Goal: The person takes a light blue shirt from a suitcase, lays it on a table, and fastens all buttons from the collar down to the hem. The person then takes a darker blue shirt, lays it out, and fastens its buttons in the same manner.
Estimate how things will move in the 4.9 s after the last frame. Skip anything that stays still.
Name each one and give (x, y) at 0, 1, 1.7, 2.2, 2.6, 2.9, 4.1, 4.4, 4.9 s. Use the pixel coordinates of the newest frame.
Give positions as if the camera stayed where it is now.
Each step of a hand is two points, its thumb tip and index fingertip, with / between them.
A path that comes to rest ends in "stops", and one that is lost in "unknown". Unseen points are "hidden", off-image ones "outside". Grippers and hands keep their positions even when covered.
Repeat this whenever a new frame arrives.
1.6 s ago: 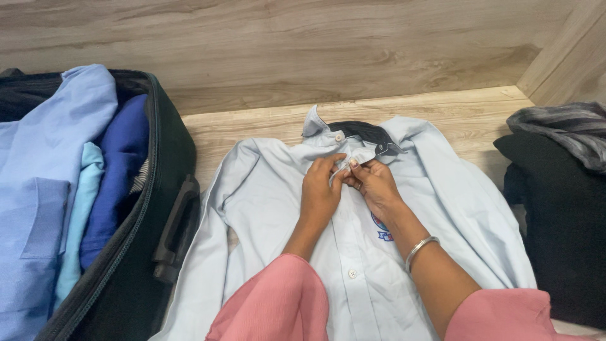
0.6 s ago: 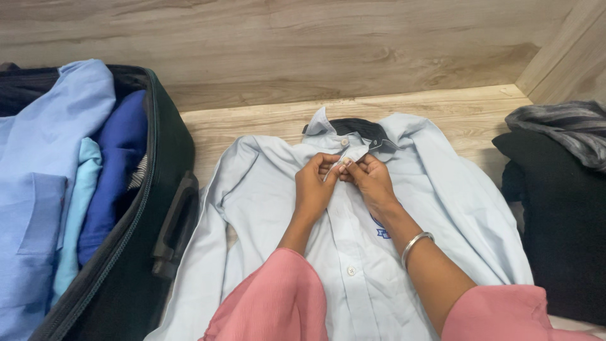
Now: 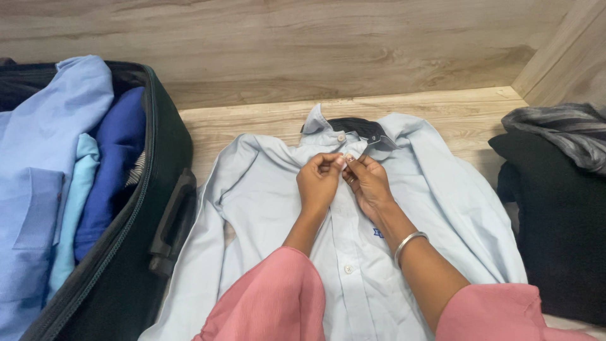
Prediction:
light blue shirt with dark collar and chest badge: (346, 252) (345, 254) (347, 253) (345, 235) (344, 223) (344, 227) (345, 255) (350, 257) (352, 256)
left hand: (343, 162)/(341, 158) (341, 168)/(338, 159) (317, 156)/(316, 154) (315, 152)/(319, 141) (317, 138)/(320, 128) (321, 158)/(318, 158) (337, 207)/(333, 199) (337, 213)/(332, 209) (343, 202)/(328, 206)
right hand: (351, 158)/(349, 159) (350, 159)/(346, 160) (361, 153)/(363, 149) (365, 149)/(361, 139) (360, 137)/(358, 127) (360, 134)/(363, 122) (340, 223)/(344, 222) (345, 221)/(353, 221) (348, 214)/(348, 214)

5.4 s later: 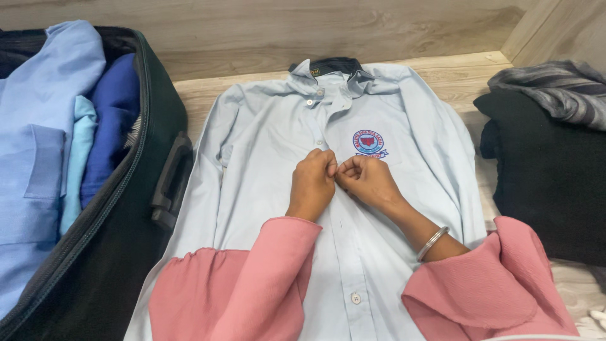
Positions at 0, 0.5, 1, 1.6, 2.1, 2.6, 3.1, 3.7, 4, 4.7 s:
left hand: (326, 170)/(327, 170) (333, 183)/(324, 185) (329, 177)/(326, 176) (326, 171)/(327, 168) (333, 175)/(331, 173) (335, 179)/(328, 178) (335, 173)/(329, 171) (333, 175)/(323, 173) (328, 175)/(319, 176) (326, 177)/(330, 168)
right hand: (338, 176)/(343, 174) (336, 176)/(338, 177) (335, 173)/(337, 175) (336, 172)/(337, 173) (342, 170)/(339, 174) (341, 166)/(334, 168) (339, 172)/(338, 163) (341, 171)/(343, 166) (338, 174)/(341, 170) (341, 182)/(347, 182)

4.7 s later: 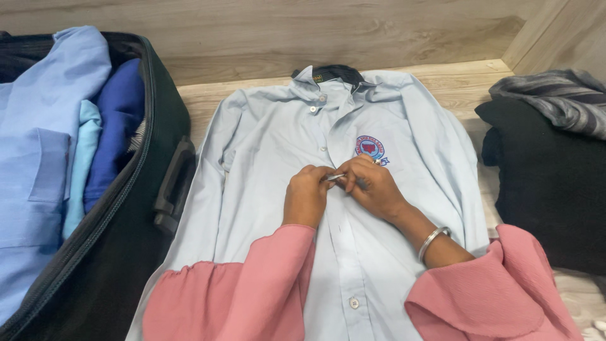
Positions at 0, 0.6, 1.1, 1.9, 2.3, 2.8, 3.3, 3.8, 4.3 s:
light blue shirt with dark collar and chest badge: (343, 212) (344, 212) (346, 212) (341, 205) (331, 186) (333, 175) (327, 174) stops
left hand: (329, 182)/(333, 173) (330, 181)/(334, 177) (338, 175)/(336, 174) (329, 197)/(329, 170) (321, 158)/(321, 138) (339, 200)/(318, 193) (318, 187)/(312, 189) (314, 179)/(317, 185) (315, 178)/(316, 184)
right hand: (344, 187)/(350, 187) (352, 175)/(348, 172) (357, 166)/(356, 164) (358, 212)/(358, 177) (343, 173)/(347, 145) (343, 156)/(347, 134) (338, 161)/(341, 178) (320, 195)/(323, 184) (318, 193)/(325, 183)

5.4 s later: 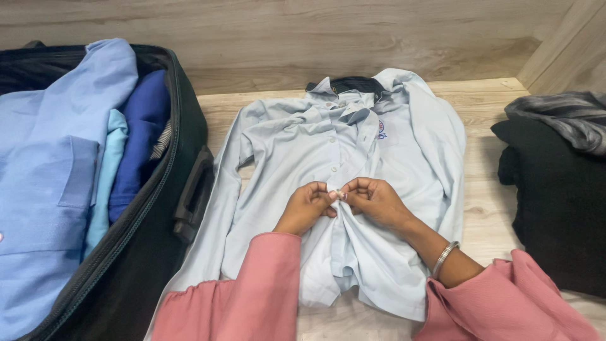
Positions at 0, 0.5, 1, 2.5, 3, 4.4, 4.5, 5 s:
right hand: (343, 195)/(342, 197) (339, 202)/(339, 198) (339, 200)/(348, 203) (340, 198)/(334, 175) (340, 195)/(330, 178) (339, 197)/(344, 193) (338, 198)/(345, 196) (340, 194)/(346, 197)

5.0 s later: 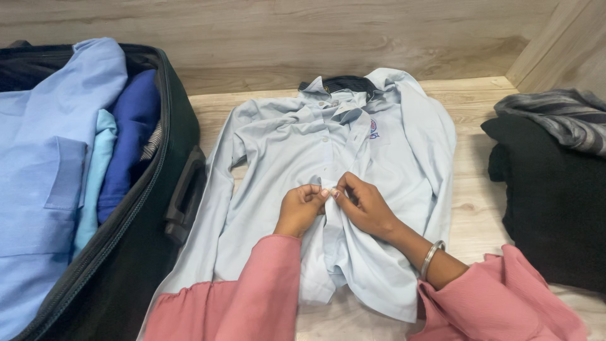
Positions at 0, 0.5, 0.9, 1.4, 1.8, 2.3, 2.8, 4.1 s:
left hand: (327, 190)/(329, 193) (330, 190)/(327, 191) (325, 188)/(324, 183) (331, 197)/(325, 190) (323, 200)/(321, 193) (319, 196)/(323, 192) (322, 190)/(325, 181) (330, 196)/(332, 190)
right hand: (335, 192)/(341, 196) (336, 193)/(342, 194) (332, 199)/(334, 196) (337, 199)/(334, 197) (338, 200)/(335, 194) (329, 207)/(319, 184) (338, 195)/(343, 185) (348, 191)/(345, 188)

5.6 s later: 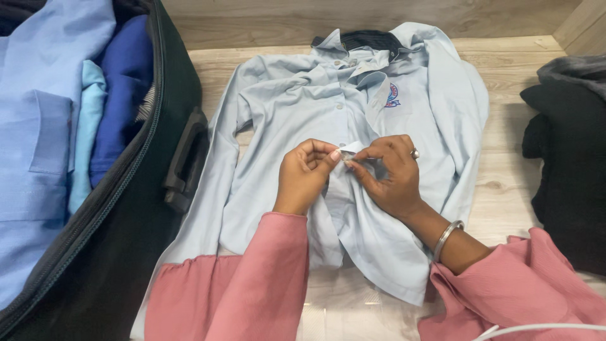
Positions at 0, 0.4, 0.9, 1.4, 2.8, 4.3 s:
left hand: (339, 153)/(336, 151) (337, 152)/(339, 150) (337, 151)/(335, 152) (337, 158)/(339, 154) (334, 161)/(333, 164) (352, 164)/(354, 156)
right hand: (348, 163)/(361, 155) (346, 162)/(355, 156) (350, 162)/(356, 162) (353, 158)/(358, 160) (355, 159)/(360, 153) (386, 153)/(377, 141)

